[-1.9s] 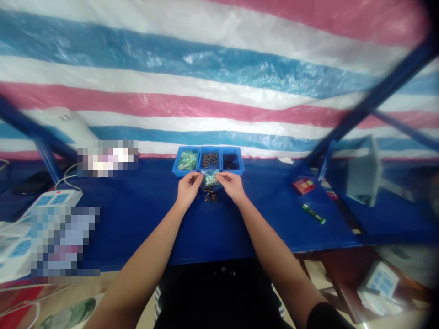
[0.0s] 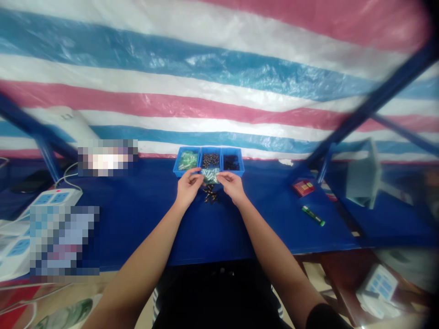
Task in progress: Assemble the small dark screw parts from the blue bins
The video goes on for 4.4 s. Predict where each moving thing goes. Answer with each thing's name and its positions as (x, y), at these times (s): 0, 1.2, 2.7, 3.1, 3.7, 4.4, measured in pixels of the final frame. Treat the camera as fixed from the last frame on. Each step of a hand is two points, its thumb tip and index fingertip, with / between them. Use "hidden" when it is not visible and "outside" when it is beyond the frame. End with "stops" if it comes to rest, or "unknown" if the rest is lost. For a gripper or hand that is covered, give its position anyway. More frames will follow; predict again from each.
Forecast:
small clear green plastic bag: (211, 175) (211, 175) (212, 176) (212, 176) (211, 177) (174, 158)
left hand: (204, 177)/(201, 171) (202, 177)/(205, 175) (205, 179)/(206, 177) (201, 179)/(206, 175) (204, 178)/(202, 172) (170, 160)/(169, 160)

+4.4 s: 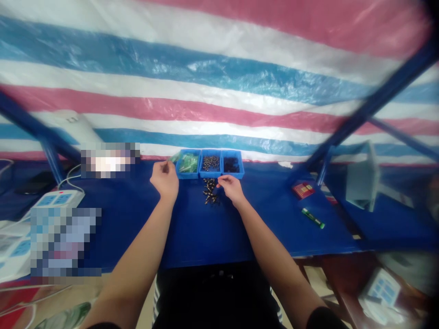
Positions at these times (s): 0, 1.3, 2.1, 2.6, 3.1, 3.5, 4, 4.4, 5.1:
left hand: (171, 162)/(169, 163) (221, 212)/(220, 186) (224, 194)/(225, 188) (215, 189)/(215, 183) (214, 187)/(215, 183) (214, 186)/(213, 183) (212, 186)/(213, 183) stops

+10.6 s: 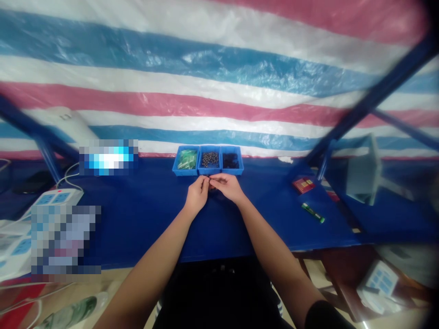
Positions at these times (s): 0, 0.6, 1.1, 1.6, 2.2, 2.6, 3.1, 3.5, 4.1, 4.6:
small dark screw part: (209, 179) (215, 176) (219, 181) hidden hidden hidden hidden hidden hidden hidden
small dark screw part: hidden hidden hidden (220, 183) (213, 179) (216, 179) (212, 178) stops
right hand: (211, 183)/(210, 179) (216, 177)/(214, 173) (220, 182)/(218, 180) (221, 184)/(219, 185) (216, 180)/(212, 178) (218, 176)/(215, 172) (214, 178)/(217, 177) (214, 180)/(215, 178) stops

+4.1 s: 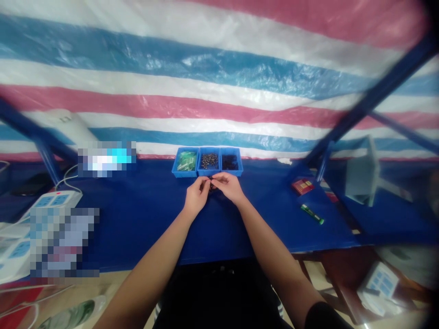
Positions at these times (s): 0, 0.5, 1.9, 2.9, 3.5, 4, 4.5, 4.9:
small dark screw part: (210, 180) (210, 179) (210, 179) (210, 179) (211, 179) (211, 178) (234, 168) hidden
right hand: (213, 182)/(213, 178) (213, 182)/(213, 178) (213, 181)/(213, 178) (213, 182)/(213, 178) (214, 181)/(213, 178) (213, 181)/(213, 178) (235, 167)/(236, 168) (226, 173)/(226, 174)

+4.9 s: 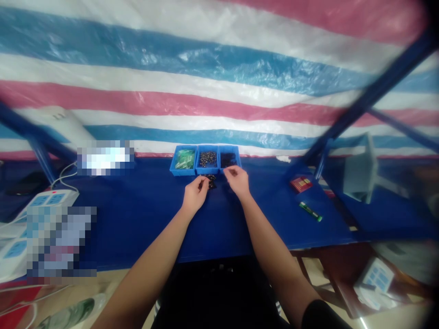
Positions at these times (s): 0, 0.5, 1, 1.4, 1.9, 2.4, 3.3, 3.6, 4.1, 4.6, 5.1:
small dark screw part: hidden (213, 186) (213, 178) (210, 178) stops
right hand: (225, 172)/(225, 172) (216, 186)/(215, 188) (217, 179)/(215, 180) (213, 181)/(212, 178) stops

